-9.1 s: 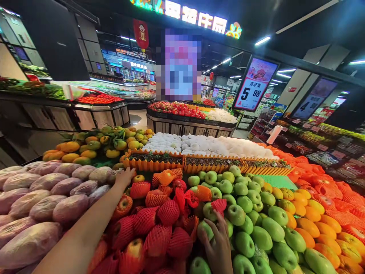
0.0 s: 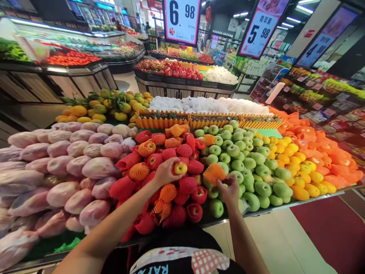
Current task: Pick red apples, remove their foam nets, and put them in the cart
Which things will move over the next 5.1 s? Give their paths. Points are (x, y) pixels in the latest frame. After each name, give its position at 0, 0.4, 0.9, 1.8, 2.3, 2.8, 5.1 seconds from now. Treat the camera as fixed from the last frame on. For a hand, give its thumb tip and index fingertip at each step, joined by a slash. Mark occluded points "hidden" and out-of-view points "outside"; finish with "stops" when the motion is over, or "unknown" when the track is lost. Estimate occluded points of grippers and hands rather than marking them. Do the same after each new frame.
red apple: (179, 168) (193, 186) (199, 210) (201, 216) (188, 177) (187, 176) (208, 205)
orange foam net: (214, 174) (212, 181) (206, 200) (210, 216) (190, 176) (187, 176) (207, 205)
left hand: (183, 173)/(180, 162) (198, 184)/(197, 177) (203, 204)/(202, 202) (208, 205)/(207, 205) (184, 169)/(180, 168) (179, 173)/(181, 177) (199, 201)/(203, 198)
right hand: (217, 177)/(226, 179) (217, 185)/(221, 187) (210, 203)/(214, 199) (217, 210)/(217, 208) (196, 169)/(196, 172) (194, 166)/(192, 171) (217, 214)/(213, 200)

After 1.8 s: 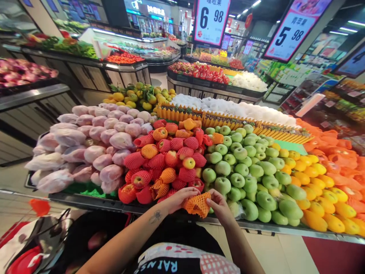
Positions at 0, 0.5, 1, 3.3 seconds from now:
red apple: (190, 201) (188, 165) (187, 165) (199, 193)
orange foam net: (198, 204) (190, 165) (187, 165) (199, 193)
left hand: (199, 192)/(199, 194) (186, 157)/(183, 156) (181, 161)/(182, 164) (192, 187)/(197, 187)
right hand: (206, 198)/(207, 199) (196, 159)/(197, 163) (195, 157)/(194, 162) (205, 203)/(206, 191)

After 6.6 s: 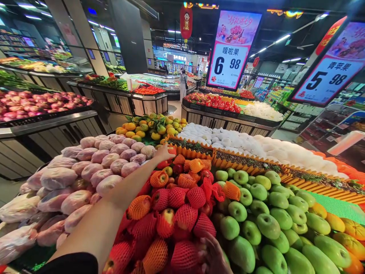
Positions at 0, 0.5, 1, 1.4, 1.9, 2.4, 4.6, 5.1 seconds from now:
red apple: (170, 151) (169, 159) stops
orange foam net: (170, 151) (169, 159) stops
red apple: hidden hidden hidden (176, 166) (189, 238) outside outside outside
red foam net: (217, 192) (217, 192) (217, 192) (221, 196) outside outside outside outside
left hand: (174, 157)/(169, 148) (180, 160)/(178, 154) unknown

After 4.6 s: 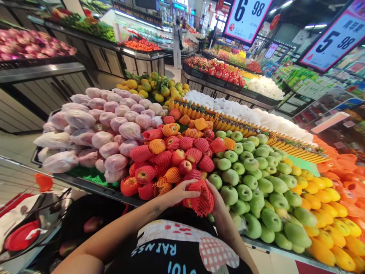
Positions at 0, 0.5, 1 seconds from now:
red apple: (197, 196) (197, 194) (187, 179)
red foam net: (200, 198) (199, 195) (189, 180)
left hand: (202, 194)/(203, 187) (188, 183)/(192, 186) (181, 168)/(178, 172)
right hand: (206, 180)/(201, 183) (203, 184)/(201, 180) (198, 173)/(198, 174)

